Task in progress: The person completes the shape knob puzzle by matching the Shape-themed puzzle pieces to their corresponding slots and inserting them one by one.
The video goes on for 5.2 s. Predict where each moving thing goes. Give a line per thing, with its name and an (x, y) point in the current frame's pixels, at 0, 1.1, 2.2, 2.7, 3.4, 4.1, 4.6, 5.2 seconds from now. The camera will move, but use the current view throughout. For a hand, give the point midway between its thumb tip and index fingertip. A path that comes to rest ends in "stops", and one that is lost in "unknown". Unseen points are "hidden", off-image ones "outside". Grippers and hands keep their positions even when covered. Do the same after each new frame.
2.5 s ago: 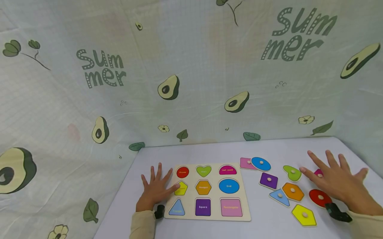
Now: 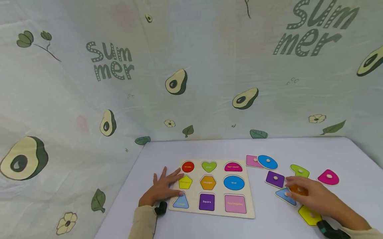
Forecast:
light blue triangle puzzle piece: (285, 196) (285, 196) (280, 193) (278, 194) (264, 185) (231, 182) (215, 184) (207, 184)
right hand: (289, 193) (290, 202) (282, 195) (280, 196) (265, 186) (234, 184) (216, 187) (208, 187)

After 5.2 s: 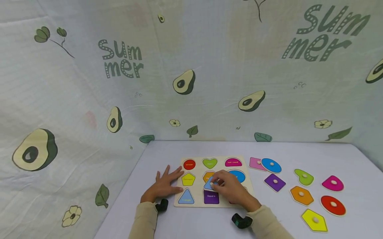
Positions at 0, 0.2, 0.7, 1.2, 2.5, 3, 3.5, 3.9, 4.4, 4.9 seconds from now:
light blue triangle puzzle piece: (211, 185) (207, 186) (195, 191) (189, 195) (187, 196) stops
right hand: (212, 188) (208, 188) (195, 195) (189, 198) (186, 199) stops

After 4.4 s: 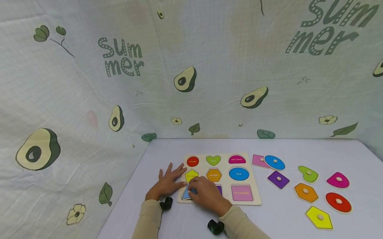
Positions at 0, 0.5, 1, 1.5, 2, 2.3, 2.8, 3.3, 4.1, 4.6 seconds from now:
right hand: (188, 195) (188, 196) (188, 196) (197, 190) (218, 184) (227, 181) (242, 176) (257, 175) (280, 172) (285, 177)

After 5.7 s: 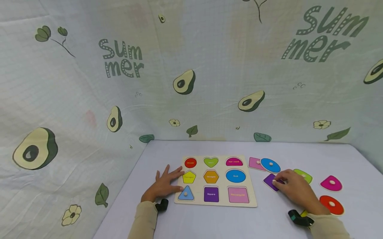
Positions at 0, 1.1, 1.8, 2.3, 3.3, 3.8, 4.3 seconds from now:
purple square puzzle piece: (273, 182) (274, 176) (271, 175) (269, 175) (258, 177) (248, 176) (239, 174)
right hand: (278, 185) (279, 176) (276, 176) (273, 177) (260, 178) (251, 176) (242, 174)

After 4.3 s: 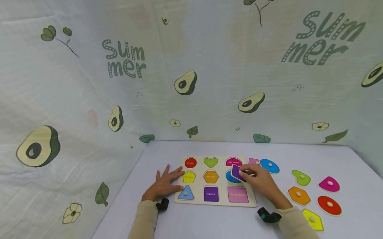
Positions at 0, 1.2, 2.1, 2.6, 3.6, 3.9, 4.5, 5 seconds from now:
purple square puzzle piece: (239, 173) (225, 175) (218, 181) (214, 188) (213, 192) stops
right hand: (241, 174) (227, 176) (219, 182) (215, 189) (213, 194) stops

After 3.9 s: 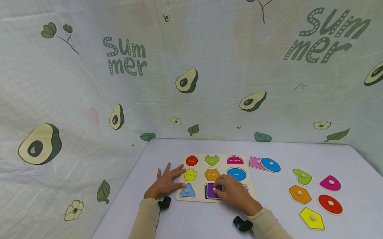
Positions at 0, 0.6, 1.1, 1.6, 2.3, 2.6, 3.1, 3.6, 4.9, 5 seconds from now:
right hand: (214, 193) (213, 194) (212, 194) (218, 187) (232, 174) (244, 168) (259, 162) stops

